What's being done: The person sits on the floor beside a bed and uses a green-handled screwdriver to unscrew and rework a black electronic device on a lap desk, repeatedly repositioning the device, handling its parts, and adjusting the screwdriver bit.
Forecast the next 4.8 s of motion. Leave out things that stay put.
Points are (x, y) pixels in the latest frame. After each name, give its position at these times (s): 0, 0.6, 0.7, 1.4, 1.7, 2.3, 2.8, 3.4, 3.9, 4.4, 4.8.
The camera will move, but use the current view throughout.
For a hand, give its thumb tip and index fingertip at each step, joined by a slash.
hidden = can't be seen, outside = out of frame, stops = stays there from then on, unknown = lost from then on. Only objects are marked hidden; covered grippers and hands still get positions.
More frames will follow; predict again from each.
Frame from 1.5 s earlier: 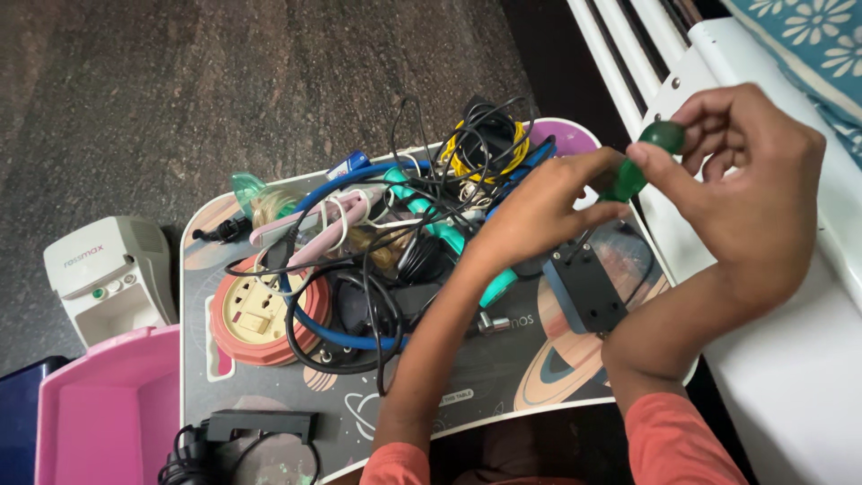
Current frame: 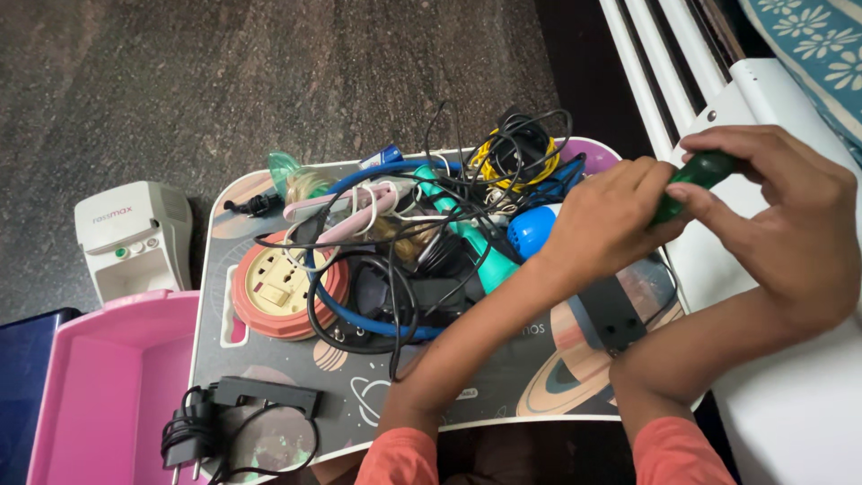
green-handled screwdriver: (673, 199) (662, 219) (670, 222) (672, 208) (664, 182) (678, 202) (672, 190) (685, 198) (669, 187) (679, 198) (683, 205)
left hand: (690, 217)/(668, 180) (645, 247)/(664, 207) (656, 253)/(672, 213) (660, 247)/(670, 209) (675, 213)/(661, 172) (682, 235)/(698, 219) (689, 220)/(659, 193) (684, 225)/(700, 199) (694, 237)/(665, 180) (672, 220)/(693, 180) (691, 236)/(677, 193)
right hand: (681, 187)/(698, 137) (743, 157)/(775, 86) (787, 153)/(805, 92) (677, 168)/(713, 140) (682, 143)/(711, 128) (731, 174)/(717, 146) (682, 163)/(730, 129) (728, 178)/(772, 110) (689, 159)/(738, 129) (705, 175)/(726, 147) (686, 184)/(731, 149)

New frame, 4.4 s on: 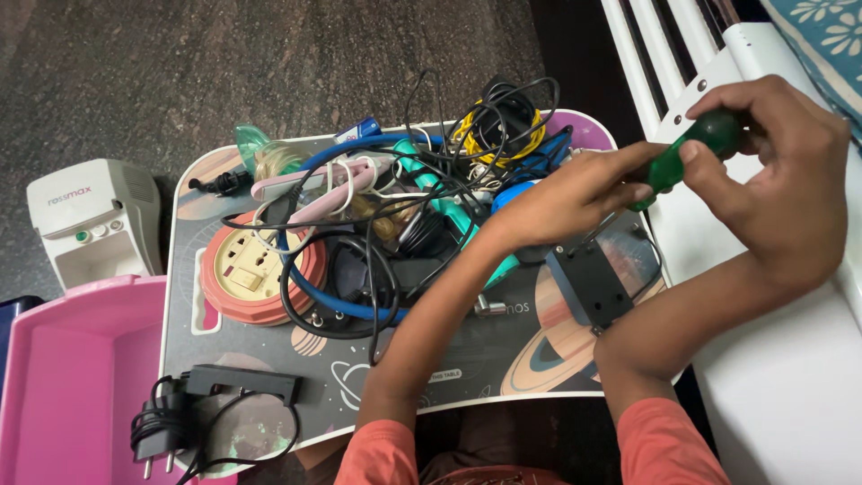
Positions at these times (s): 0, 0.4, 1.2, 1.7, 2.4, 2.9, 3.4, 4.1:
green-handled screwdriver: (665, 171) (669, 178) (657, 192) (653, 203) (636, 210) (637, 209) (645, 215) (682, 205)
left hand: (657, 194)/(680, 152) (676, 210)/(663, 166) (636, 224)/(663, 177) (647, 245)/(651, 191) (645, 244)/(650, 194) (643, 240)/(655, 173) (641, 258)/(664, 194) (688, 245)/(664, 184)
right hand: (692, 146)/(715, 116) (674, 155)/(721, 118) (688, 181)/(713, 118) (672, 169)/(700, 144) (644, 185)/(661, 136) (633, 196)/(680, 150) (663, 211)/(705, 140) (660, 170)/(703, 135)

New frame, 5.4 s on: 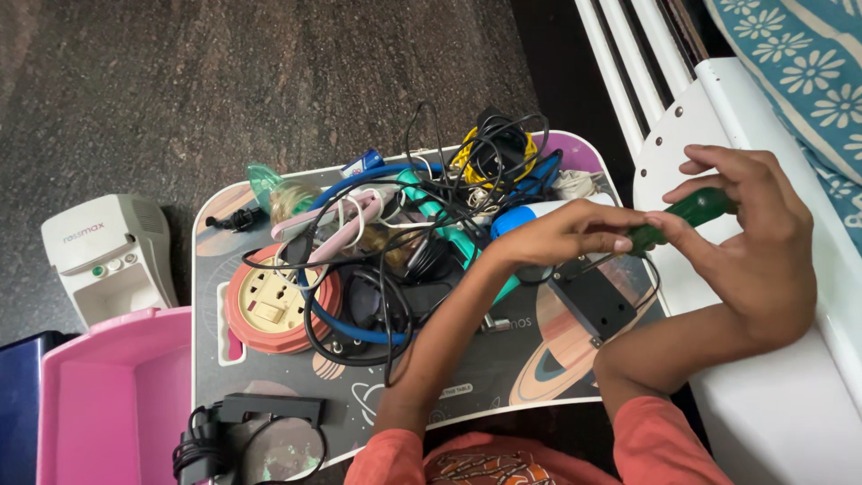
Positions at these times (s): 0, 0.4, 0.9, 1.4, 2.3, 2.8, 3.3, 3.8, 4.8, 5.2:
green-handled screwdriver: (655, 232) (653, 221) (636, 213) (648, 237) (633, 228) (643, 216) (651, 214) (646, 219) (649, 252) (671, 274)
left hand: (629, 248)/(657, 224) (643, 248)/(657, 206) (637, 247)/(648, 191) (622, 251)/(648, 218) (639, 264)/(652, 211) (638, 247)/(655, 192) (649, 247)/(646, 205) (618, 240)/(637, 193) (559, 325)/(538, 271) (589, 292)/(553, 253)
right hand: (660, 216)/(694, 152) (662, 202)/(700, 137) (650, 200)/(674, 148) (682, 243)/(678, 192) (649, 214)/(672, 179) (675, 205)/(682, 155) (663, 195)/(688, 156) (682, 203)/(736, 155) (581, 269)/(571, 266) (581, 254)/(591, 264)

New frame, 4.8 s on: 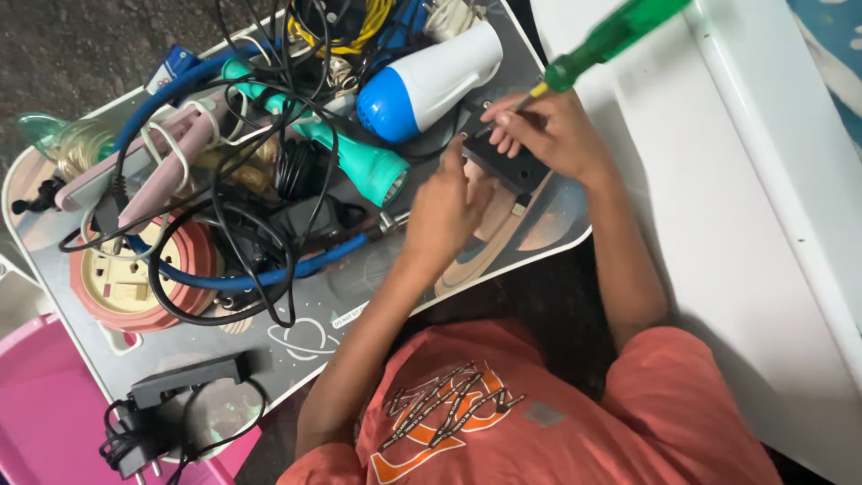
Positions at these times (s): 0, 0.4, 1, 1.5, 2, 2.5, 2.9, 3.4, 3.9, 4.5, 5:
green-handled screwdriver: (568, 70) (597, 90) (685, 142) (586, 196) (591, 210) (611, 231) (611, 241) (620, 257) (640, 258) (600, 284) (600, 284)
black box-shaped electronic device: (505, 156) (509, 152) (488, 146) (496, 158) (491, 155) (494, 162) (496, 166) (486, 171) (471, 185) (467, 163) (467, 161)
left hand: (491, 186)/(455, 133) (516, 140)/(471, 106) (482, 120)/(474, 86) (504, 137)/(475, 99) (500, 144)/(480, 103) (501, 158)/(483, 114) (503, 162)/(485, 119) (507, 182)/(492, 122) (489, 197)/(490, 130) (491, 177)/(478, 127) (489, 180)/(462, 130)
right hand: (498, 115)/(487, 116) (494, 98)/(509, 106) (572, 110)/(547, 110) (534, 119)/(522, 98) (520, 136)/(530, 129) (542, 166)/(549, 156) (544, 172)/(551, 164) (537, 185)/(544, 179) (535, 195)/(547, 188) (562, 193)/(575, 182) (557, 185)/(571, 179)

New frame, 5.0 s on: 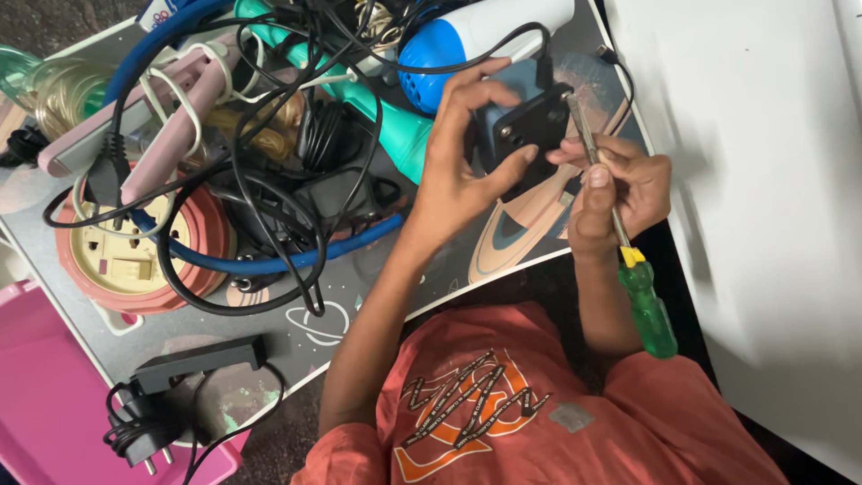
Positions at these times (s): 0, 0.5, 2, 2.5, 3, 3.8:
green-handled screwdriver: (636, 273) (619, 293) (689, 163) (705, 79) (605, 146) (513, 204)
black box-shaped electronic device: (523, 135) (522, 137) (522, 108) (514, 99) stops
left hand: (526, 154)/(507, 96) (527, 165)/(510, 83) (510, 100)/(513, 63) (567, 125)/(559, 111) (510, 268)/(495, 264) (368, 337)/(349, 344)
right hand: (602, 165)/(614, 159) (574, 180)/(580, 174) (573, 151)/(567, 158) (599, 127)/(598, 130) (549, 172)/(539, 151) (637, 116)/(611, 119)

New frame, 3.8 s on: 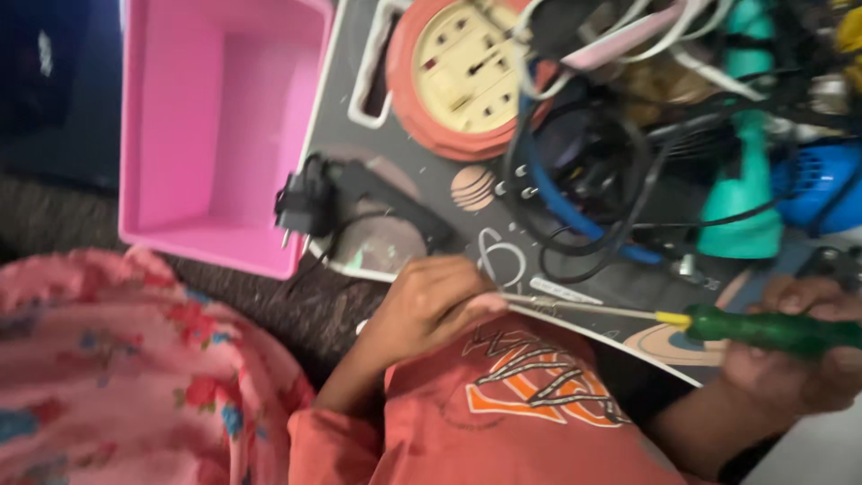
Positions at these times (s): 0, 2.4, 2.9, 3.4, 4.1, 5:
green-handled screwdriver: (703, 322) outside (861, 437) (795, 386) (780, 303) (819, 366)
black box-shaped electronic device: (822, 259) (822, 259) (822, 259) (822, 259) (822, 259) (699, 250)
right hand: (847, 351)/(815, 326) outside (834, 484)/(849, 481) (783, 418)/(799, 416) (766, 344)/(785, 332) (825, 425)/(814, 418)

